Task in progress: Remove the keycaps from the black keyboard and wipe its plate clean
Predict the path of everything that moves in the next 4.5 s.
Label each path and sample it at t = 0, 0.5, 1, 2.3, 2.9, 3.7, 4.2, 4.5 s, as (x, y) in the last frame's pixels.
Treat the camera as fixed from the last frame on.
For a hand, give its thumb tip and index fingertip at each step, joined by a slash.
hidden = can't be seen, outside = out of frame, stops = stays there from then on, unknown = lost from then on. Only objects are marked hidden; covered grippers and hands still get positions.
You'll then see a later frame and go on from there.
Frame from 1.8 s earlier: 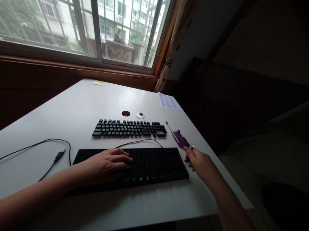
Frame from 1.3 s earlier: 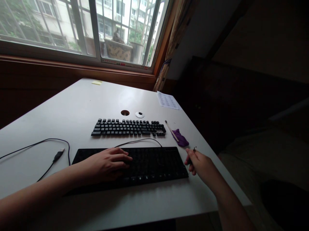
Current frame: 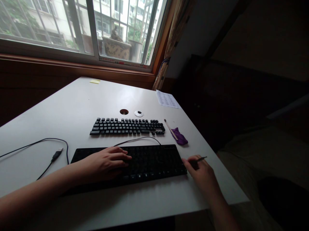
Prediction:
metal wire keycap puller: (195, 162) (198, 165) (215, 164) (135, 152) (132, 157) (130, 161) stops
black keycap: hidden (184, 166) (195, 164) (122, 154) (125, 157) hidden hidden hidden
left hand: (121, 172)/(131, 168) (121, 172)/(130, 168) (121, 173)/(129, 168) (119, 157)/(123, 152) (120, 161)/(126, 156) (121, 166)/(126, 162) (120, 168)/(126, 165) (120, 169)/(125, 166)
right hand: (184, 159)/(187, 165) (185, 159)/(191, 172) (198, 156)/(198, 165) (137, 149)/(136, 146) (130, 158)/(128, 157) (131, 159)/(130, 163) (129, 162)/(129, 165) (129, 163)/(129, 166)

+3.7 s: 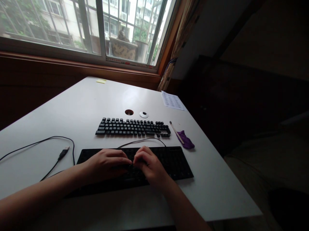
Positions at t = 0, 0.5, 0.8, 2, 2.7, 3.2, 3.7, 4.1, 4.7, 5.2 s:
metal wire keycap puller: (136, 164) (136, 165) (136, 166) (138, 160) (137, 162) (143, 162) (140, 166) (134, 176) (133, 180) (133, 180)
black keycap: hidden hidden hidden (130, 159) (127, 157) (127, 155) (128, 158) (126, 162) (126, 166) (126, 165)
left hand: (127, 169)/(132, 165) (125, 171)/(131, 168) (126, 172)/(131, 169) (125, 166)/(130, 160) (122, 159)/(125, 155) (123, 156)/(128, 151) (125, 161)/(131, 156) (126, 165)/(131, 162) (122, 167)/(131, 155) (122, 166)/(131, 152)
right hand: (137, 162)/(135, 166) (135, 165)/(135, 168) (135, 167)/(135, 169) (138, 161)/(134, 164) (140, 159)/(135, 161) (143, 162)/(139, 161) (133, 169)/(133, 158) (131, 168)/(124, 160) (126, 171)/(123, 162) (125, 171)/(123, 161)

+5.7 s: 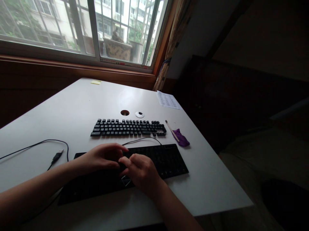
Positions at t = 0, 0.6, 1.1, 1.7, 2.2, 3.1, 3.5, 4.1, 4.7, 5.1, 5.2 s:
metal wire keycap puller: (128, 179) hidden hidden hidden hidden hidden hidden hidden hidden (189, 141) (191, 143)
black keycap: (122, 165) (153, 144) (171, 135) (169, 136) stops
left hand: (117, 167)/(127, 151) (121, 159)/(126, 156) (121, 160)/(126, 160) (121, 160)/(125, 161) (121, 160)/(125, 160) (121, 161)/(125, 161) (121, 160)/(125, 161) (121, 161)/(125, 161) (120, 161)/(125, 161) (121, 164)/(125, 164) (121, 164)/(125, 165)
right hand: (121, 170)/(119, 160) (151, 150)/(152, 142) (170, 140)/(169, 135) (170, 141)/(168, 133) (170, 137)/(167, 133) (171, 139)/(168, 134) (170, 139)/(167, 135) (170, 138)/(166, 134) (170, 138)/(167, 133) (190, 135)/(188, 135) (193, 138)/(189, 138)

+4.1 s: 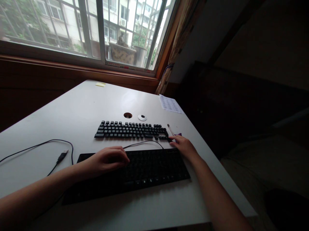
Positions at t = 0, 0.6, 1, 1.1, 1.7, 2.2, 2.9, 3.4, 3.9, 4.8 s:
metal wire keycap puller: hidden hidden (192, 146) (194, 149) (194, 169) (150, 161) (137, 175) (123, 174) (125, 175) (88, 186)
left hand: (124, 164)/(129, 164) (124, 164)/(128, 164) (124, 167)/(129, 167) (124, 167)/(129, 168) (119, 149)/(129, 151) (126, 163)/(128, 160) (119, 157)/(121, 155) (117, 172)/(127, 160) (83, 162)/(90, 160) (74, 179)/(92, 161)
right hand: (172, 142)/(168, 138) (172, 142)/(170, 137) (193, 141)/(190, 140) (196, 143)/(191, 144) (201, 158)/(192, 157) (159, 157)/(159, 156) (132, 174)/(131, 166) (119, 174)/(117, 172) (122, 177)/(123, 175) (79, 189)/(81, 187)

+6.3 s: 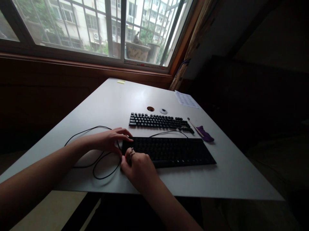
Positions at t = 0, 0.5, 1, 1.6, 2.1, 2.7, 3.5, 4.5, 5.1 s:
metal wire keycap puller: (131, 156) (140, 153) (142, 144) (147, 143) (147, 143) (148, 143) (156, 142) (168, 140) (156, 145)
black keycap: (125, 164) (125, 164) (129, 147) (132, 141) (132, 141) (130, 138) (128, 130) stops
left hand: (122, 153)/(134, 142) (121, 156)/(133, 142) (128, 154)/(135, 144) (132, 146)/(133, 143) (132, 146)/(135, 143) (131, 142)/(134, 138) (129, 132)/(127, 128) stops
right hand: (123, 158)/(125, 160) (130, 151)/(131, 158) (139, 138)/(138, 144) (142, 137)/(140, 142) (141, 138)/(138, 142) (142, 138)/(139, 140) (151, 135)/(148, 141) (163, 136)/(161, 140) (155, 137)/(147, 134)

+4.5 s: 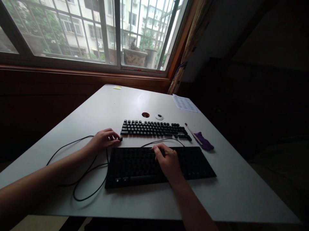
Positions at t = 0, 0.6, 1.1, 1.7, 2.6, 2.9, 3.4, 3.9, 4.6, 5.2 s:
metal wire keycap puller: (160, 151) (146, 158) (128, 149) (128, 148) (128, 147) (127, 149) (127, 149) (127, 149) (127, 148) (139, 139)
right hand: (155, 146)/(153, 151) (145, 148)/(137, 145) (130, 146)/(123, 138) (130, 146)/(123, 136) (130, 146)/(123, 137) (130, 146)/(122, 140) (130, 147)/(122, 140) (130, 147)/(122, 140) (130, 146)/(122, 140) (135, 138)/(134, 138)

